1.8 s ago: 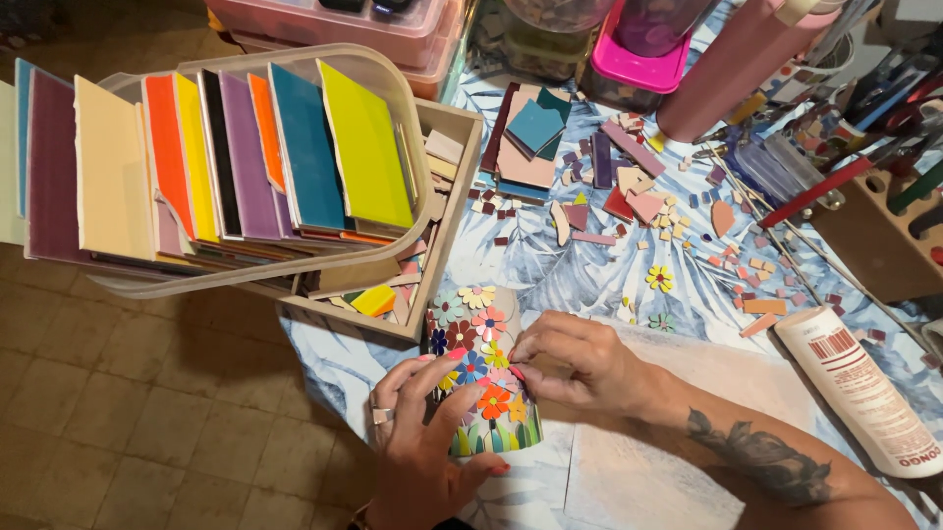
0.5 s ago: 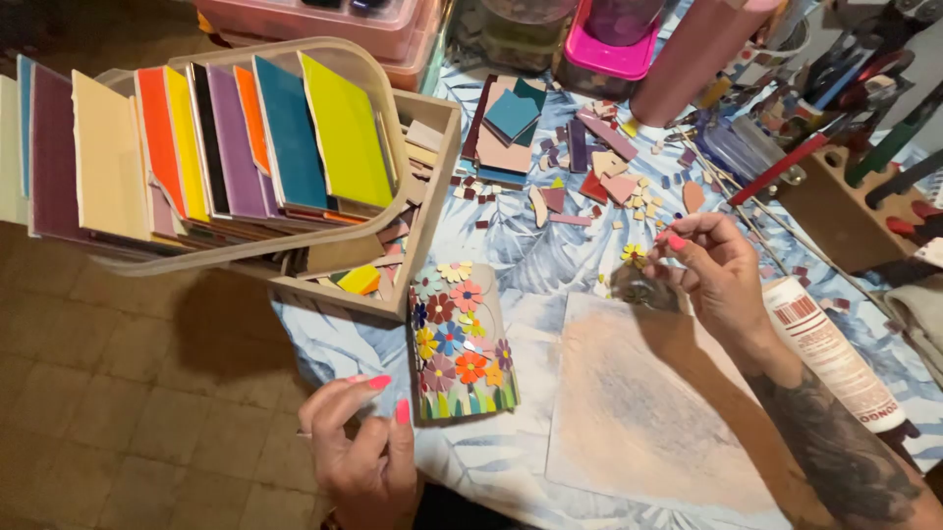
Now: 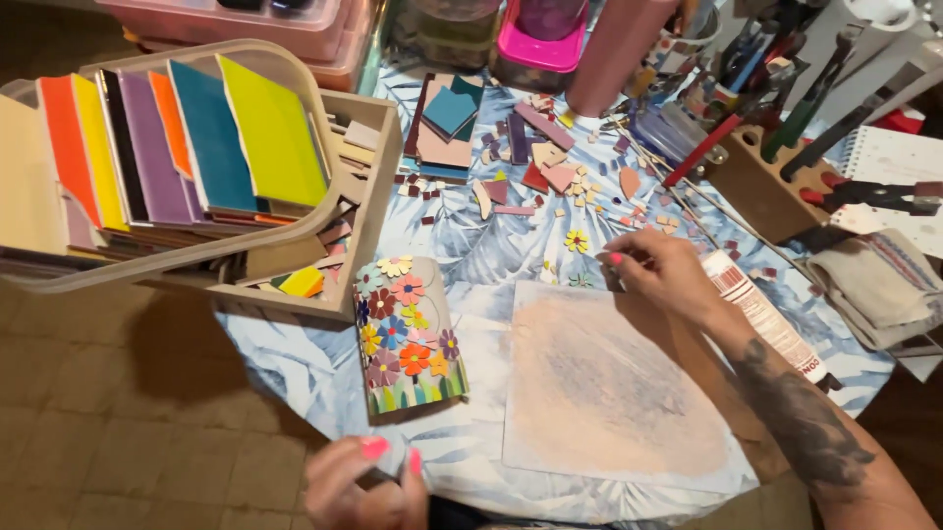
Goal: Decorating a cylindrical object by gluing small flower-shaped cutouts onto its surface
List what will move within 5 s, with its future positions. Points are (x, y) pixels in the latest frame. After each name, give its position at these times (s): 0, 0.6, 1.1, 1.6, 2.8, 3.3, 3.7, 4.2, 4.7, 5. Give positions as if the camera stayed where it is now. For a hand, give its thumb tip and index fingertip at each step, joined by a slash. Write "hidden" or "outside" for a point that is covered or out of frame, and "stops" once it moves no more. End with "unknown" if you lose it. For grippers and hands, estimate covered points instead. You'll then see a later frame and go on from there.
tiny yellow-green petal tile: (547, 265) (547, 265) (547, 265) (547, 265) (547, 265) (552, 311) (557, 354) (565, 419) (574, 446) hidden
left hand: (407, 455)/(403, 497) (561, 505)/(561, 423) (546, 502)/(552, 430) (578, 484)/(556, 426) (578, 434)/(571, 407) (559, 412)/(554, 390) (561, 412)/(550, 382) (581, 460)/(583, 437) (578, 492)/(588, 467) outside/(597, 491)
right hand: (618, 256)/(607, 253) (584, 276)/(578, 276) (551, 286)/(555, 281) (572, 399)/(581, 378) (557, 286)/(559, 284) (542, 262)/(545, 255) (541, 290)/(545, 288) (585, 429)/(596, 417) (596, 479)/(592, 495) (617, 483)/(628, 488)

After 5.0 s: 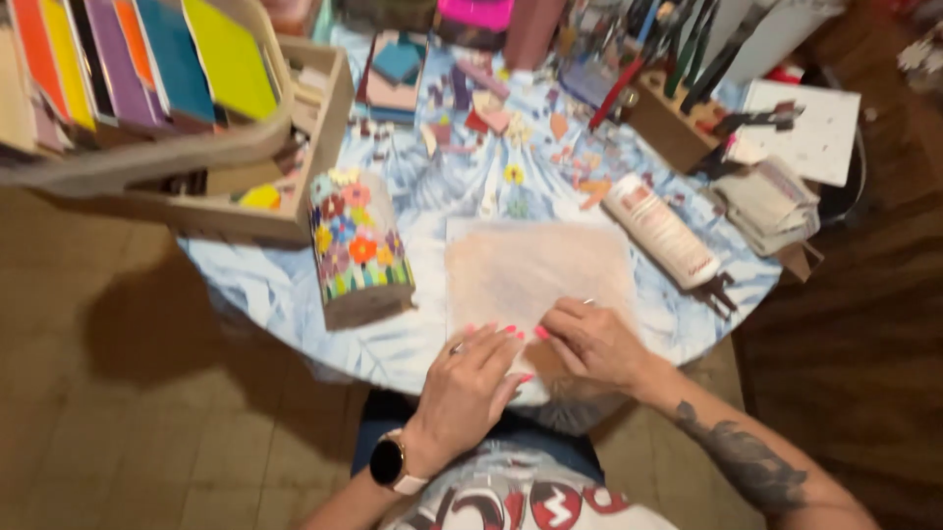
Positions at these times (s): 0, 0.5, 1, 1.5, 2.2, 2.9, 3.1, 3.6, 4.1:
left hand: (525, 377)/(524, 339) (520, 423)/(516, 366) (522, 432)/(517, 366) (544, 398)/(530, 345) (528, 363)/(533, 348) (527, 438)/(522, 376) (522, 437)/(518, 376) (519, 440)/(516, 378) (529, 396)/(523, 362)
right hand: (543, 337)/(553, 345) (469, 269)/(481, 273) (458, 275)/(471, 279) (582, 327)/(592, 343) (541, 347)/(532, 364) (516, 336)/(525, 343) (485, 318)/(499, 326) (460, 303)/(476, 310) (548, 362)/(553, 385)

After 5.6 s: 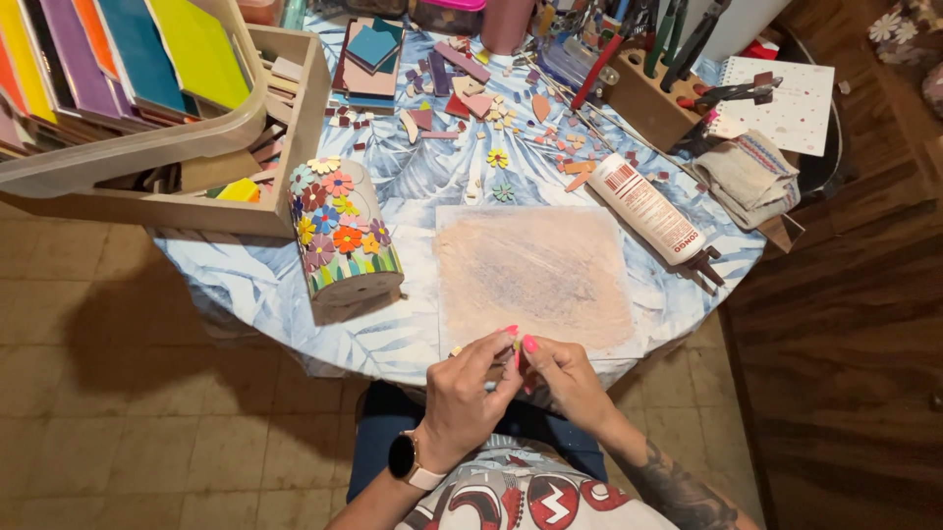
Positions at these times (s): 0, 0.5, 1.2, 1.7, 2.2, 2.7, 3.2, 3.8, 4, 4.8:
left hand: (515, 356)/(514, 333) (521, 360)/(523, 341) (520, 371)/(524, 346) (519, 419)/(512, 358) (527, 412)/(513, 353) (513, 362)/(518, 332) (515, 363)/(520, 332) (512, 372)/(513, 332) (512, 390)/(504, 356) (503, 395)/(491, 348)
right hand: (527, 343)/(527, 377) (530, 342)/(520, 364) (535, 349)/(537, 364) (453, 259)/(465, 266) (608, 330)/(619, 323) (523, 341)/(531, 363) (524, 346)/(514, 369) (520, 349)/(517, 369) (552, 351)/(561, 353) (566, 336)/(563, 330)

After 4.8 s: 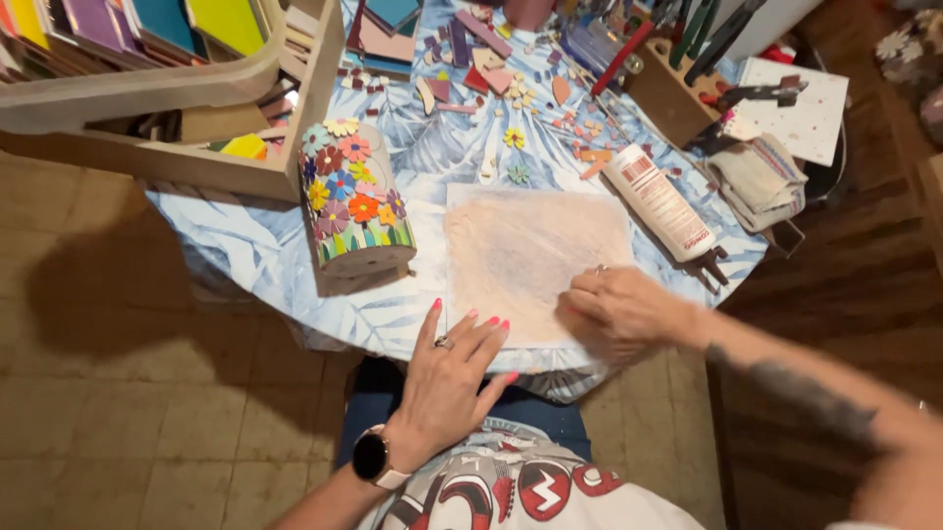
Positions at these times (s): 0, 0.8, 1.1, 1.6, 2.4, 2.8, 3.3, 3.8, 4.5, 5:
left hand: (515, 375)/(507, 327) (513, 366)/(516, 323) (509, 394)/(508, 339) (543, 340)/(547, 286) (538, 306)/(548, 239) (491, 376)/(497, 345) (499, 371)/(502, 338) (538, 307)/(548, 276) (529, 306)/(544, 277) (533, 318)/(549, 270)
right hand: (580, 321)/(576, 315) (533, 316)/(541, 323) (485, 267)/(490, 264) (580, 292)/(583, 310) (547, 265)/(535, 284) (450, 271)/(466, 277) (585, 318)/(589, 321) (551, 286)/(545, 311) (549, 284)/(540, 306) (551, 290)/(546, 315)

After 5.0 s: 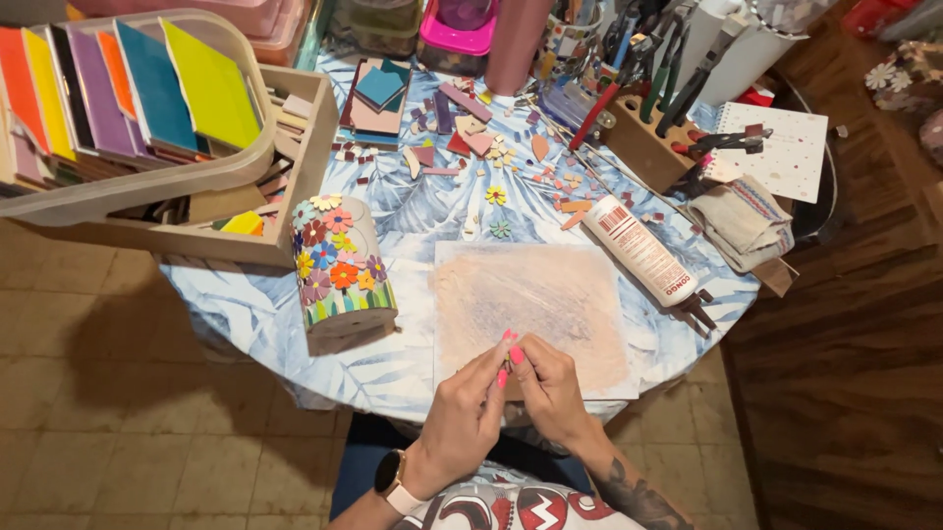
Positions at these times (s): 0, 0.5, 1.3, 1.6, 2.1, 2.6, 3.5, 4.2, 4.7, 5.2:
white Congo glue bottle: (641, 252) (641, 252) (641, 252) (641, 252) (641, 252) (641, 252) (634, 246) (687, 231) (683, 241) (689, 250)
tiny yellow-green petal tile: (508, 361) (509, 355) (507, 369) (510, 368) hidden hidden (497, 385) (492, 352) (500, 357) (507, 358)
left hand: (499, 379)/(511, 333) (504, 375)/(515, 338) (506, 383)/(514, 340) (498, 366)/(498, 377) (523, 388)/(524, 396) (520, 390)/(521, 394) (498, 389)/(491, 389) (489, 356)/(484, 353) (496, 363)/(492, 357) (498, 370)/(501, 357)
right hand: (514, 352)/(514, 375) (518, 361)/(509, 378) (512, 357)/(509, 377) (522, 365)/(522, 360) (526, 405)/(519, 374) (515, 415)/(523, 375) (641, 286)/(678, 278) (618, 306)/(627, 245) (611, 311)/(627, 253) (636, 296)/(612, 263)

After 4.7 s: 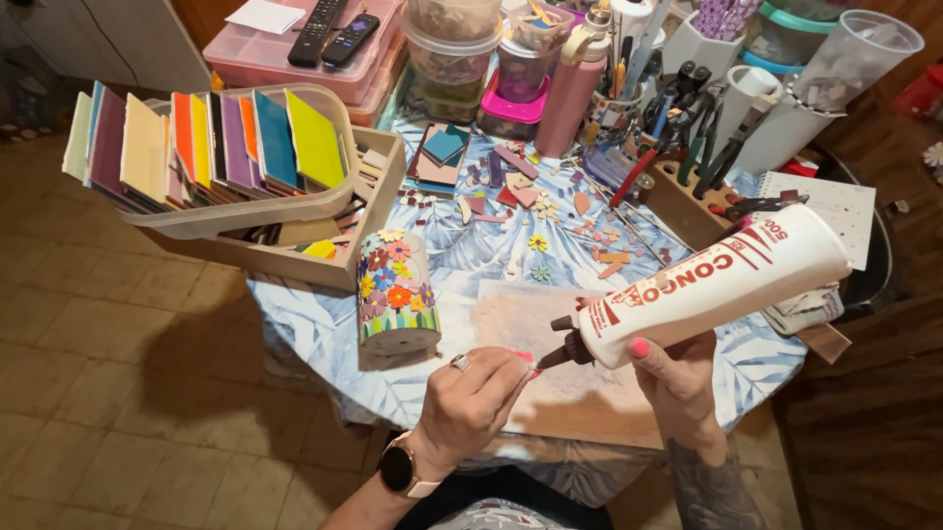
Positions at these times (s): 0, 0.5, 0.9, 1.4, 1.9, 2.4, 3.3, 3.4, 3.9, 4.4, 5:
white Congo glue bottle: (710, 286) (717, 296) (679, 299) (673, 313) stops
tiny yellow-green petal tile: (532, 367) (538, 369) (512, 378) (495, 358) (500, 355) (492, 359) (488, 362) (487, 361) (474, 354) (481, 360) (487, 359)
left hand: (528, 371)/(524, 367) (529, 377)/(533, 368) (513, 380)/(513, 383) (487, 357)/(500, 350) (498, 360)/(500, 359) (489, 360)/(507, 358) (479, 361)/(498, 358) (478, 361)/(495, 362) (468, 355)/(481, 364) (474, 359)/(489, 367) (481, 358)/(495, 367)
right hand: (639, 344)/(657, 294) (666, 335)/(643, 304) (676, 339)/(710, 317) (518, 383)/(513, 360) (512, 374)/(504, 350) (503, 372)/(497, 352) (491, 372)/(499, 355) (490, 371)/(497, 354) (469, 359)/(480, 346) (476, 366)/(493, 356) (486, 364)/(499, 352)

